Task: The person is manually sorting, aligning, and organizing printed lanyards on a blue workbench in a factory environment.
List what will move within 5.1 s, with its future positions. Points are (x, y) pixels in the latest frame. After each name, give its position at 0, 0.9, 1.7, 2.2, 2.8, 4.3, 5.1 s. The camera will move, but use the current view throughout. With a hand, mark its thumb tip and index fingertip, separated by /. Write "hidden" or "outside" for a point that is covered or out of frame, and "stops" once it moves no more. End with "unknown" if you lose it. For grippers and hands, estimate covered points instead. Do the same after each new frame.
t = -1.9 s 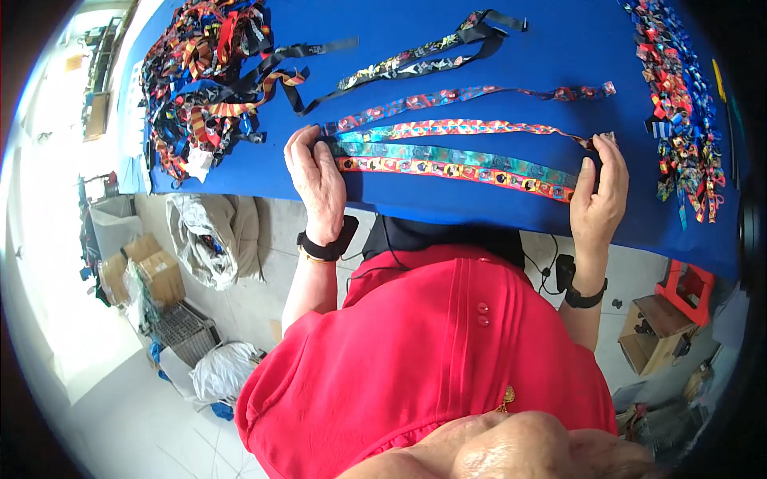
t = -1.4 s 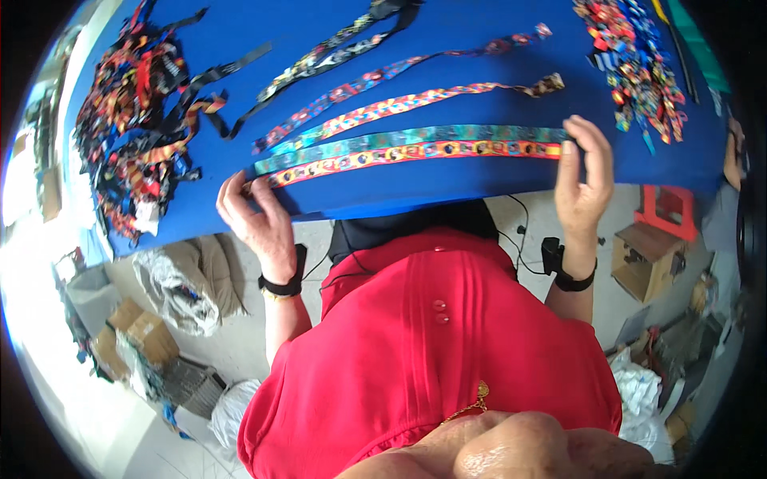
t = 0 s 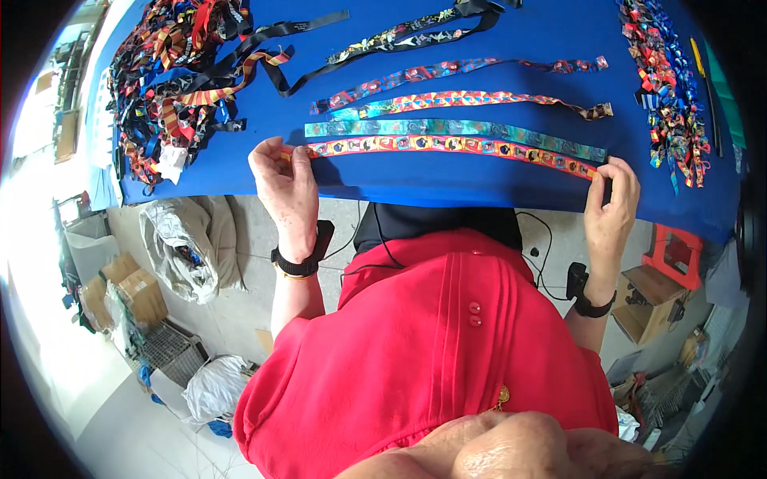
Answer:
red and yellow cartoon lanyard: (449, 144) (454, 149) (453, 157) (454, 161) (464, 157) stops
red and blue geometric lanyard: (465, 98) (465, 98) (465, 98) (465, 98) (465, 98) (465, 98) (487, 97)
left hand: (301, 148)/(280, 139) (292, 151)/(281, 147) (293, 153)/(283, 146) (289, 155)/(283, 152) (310, 133)/(300, 124) (301, 139)/(297, 138) (330, 133)/(336, 111)
right hand: (600, 174)/(605, 170) (604, 180)/(607, 173) (608, 182)/(613, 176) (606, 182)/(611, 173) (601, 160)/(609, 146) (614, 176)/(607, 157) (607, 137)/(602, 106)

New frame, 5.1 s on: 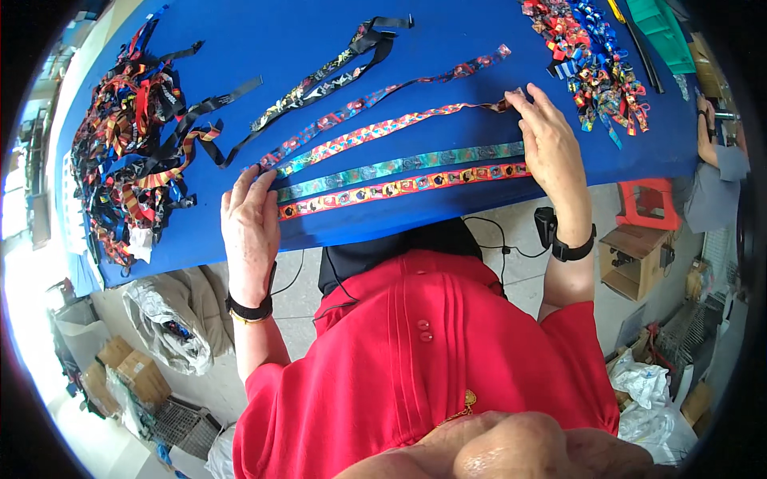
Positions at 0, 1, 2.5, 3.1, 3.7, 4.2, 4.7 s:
red and blue geometric lanyard: (401, 121) (392, 127) (391, 133) (384, 134) (374, 138) stops
black lanyard with white figures: (309, 97) (309, 97) (309, 97) (309, 97) (314, 96) (309, 101) (364, 158)
left hand: (267, 194)/(268, 172) (259, 195)/(253, 179) (256, 194)/(247, 177) (256, 197)/(248, 179) (236, 170)/(232, 146) (224, 165)/(219, 161) (247, 202)/(245, 200)
right hand: (528, 119)/(514, 91) (550, 116)/(542, 99) (523, 112)/(525, 98) (540, 106)/(542, 93) (412, 56)/(389, 45) (408, 41)/(403, 39) (495, 133)/(487, 127)

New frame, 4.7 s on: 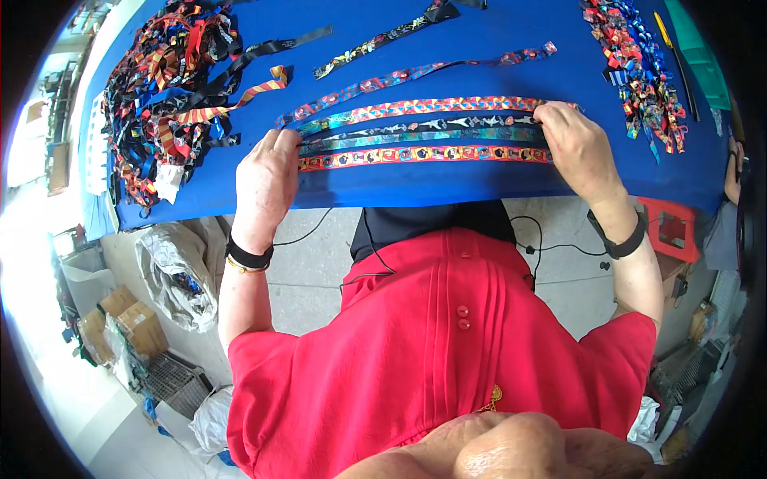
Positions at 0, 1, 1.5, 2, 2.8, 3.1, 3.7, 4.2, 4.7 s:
black lanyard with white figures: (419, 126) (415, 122) (420, 95) stops
blue lanyard with red figures: (415, 73) (415, 73) (415, 73) (415, 73) (415, 73) (415, 73) (416, 73) (409, 52) (413, 58)
left hand: (294, 148)/(293, 145) (274, 140)/(274, 139) (275, 125)/(274, 125) (272, 130)/(274, 126) (271, 140)/(277, 130) (270, 137)/(275, 129) (296, 116)/(293, 107) (281, 91)/(277, 86) (283, 102)/(280, 98)
right hand: (549, 122)/(543, 114) (555, 128)/(551, 116) (565, 93)/(560, 85) (571, 89)/(566, 80) (575, 96)/(567, 87) (578, 98)/(567, 89) (550, 58)/(538, 39) (544, 43)/(534, 33) (553, 46)/(543, 38)

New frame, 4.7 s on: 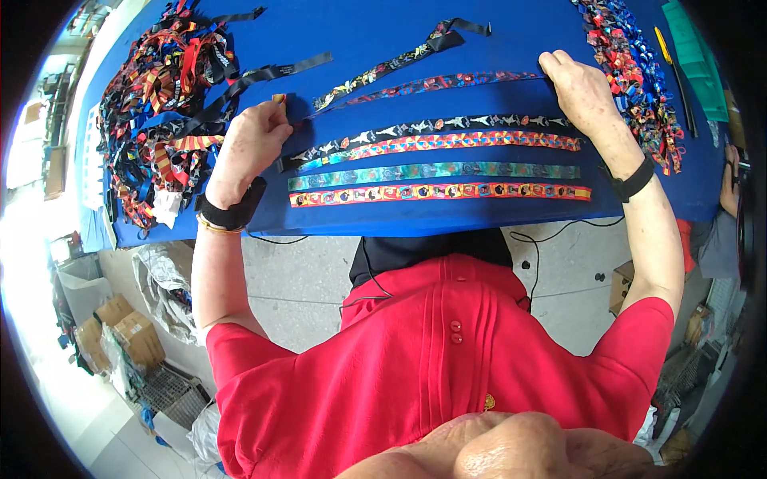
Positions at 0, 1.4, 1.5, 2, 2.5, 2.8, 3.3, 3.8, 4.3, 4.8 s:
black lanyard with yellow print: (407, 57) (407, 60) (412, 56) (436, 49) (420, 69) (411, 76) (402, 80) (395, 78) (402, 78) (407, 78)
left hand: (285, 128)/(281, 123) (316, 103)/(310, 102) (315, 101)/(310, 100) (309, 97)/(305, 99) (269, 100)/(268, 100) (266, 106)/(265, 106) (268, 109)/(269, 108) (268, 108)/(271, 107) (264, 113)/(265, 112) (259, 115)/(260, 113)
right hand: (559, 71)/(550, 64) (497, 26)/(488, 14) (513, 25)/(502, 11) (562, 51)/(557, 48) (558, 65)/(552, 60) (549, 63)/(541, 57) (475, 53)/(457, 38) (486, 61)/(492, 54) (544, 63)/(536, 58) (571, 75)/(544, 48)

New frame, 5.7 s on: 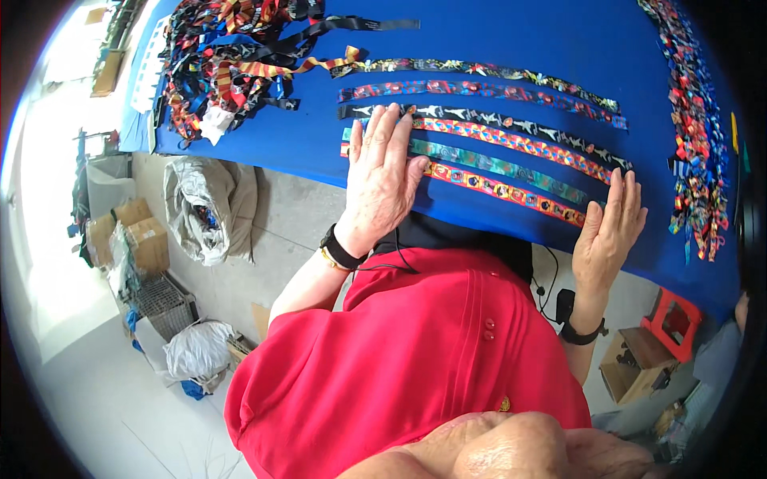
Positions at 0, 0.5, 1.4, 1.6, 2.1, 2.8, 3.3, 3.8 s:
left hand: (422, 159)/(410, 119) (428, 153)/(395, 103) (395, 183)/(395, 190) (264, 372)/(329, 329) (230, 435)/(298, 420) (247, 418)/(288, 412) (282, 388)/(336, 386) (361, 472)/(383, 447)

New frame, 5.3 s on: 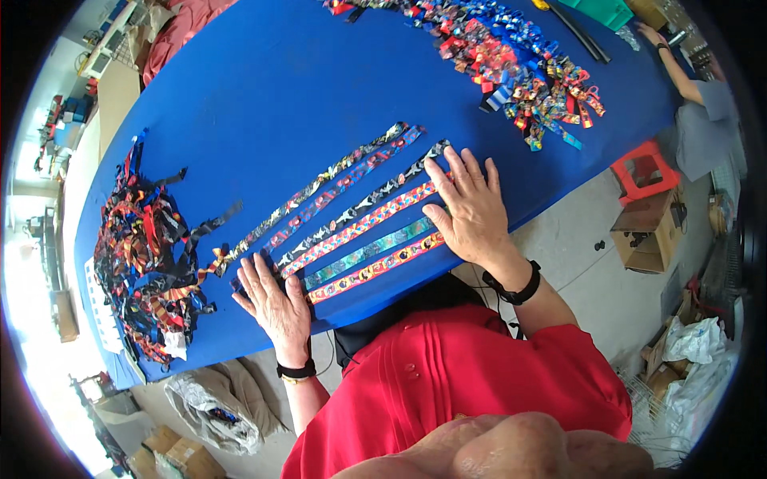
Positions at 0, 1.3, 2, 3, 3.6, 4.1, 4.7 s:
blue lanyard with red figures: (338, 188) (338, 188) (338, 188) (324, 197) (312, 213) stops
black lanyard with yellow print: (321, 181) (321, 181) (307, 187) (312, 186) (305, 194) stops
right hand: (429, 206)/(432, 161) (459, 151)/(446, 120) (411, 126)/(401, 116) (426, 134)/(424, 122) (460, 148)/(445, 131) (446, 189)/(442, 149) (455, 176)/(448, 139)

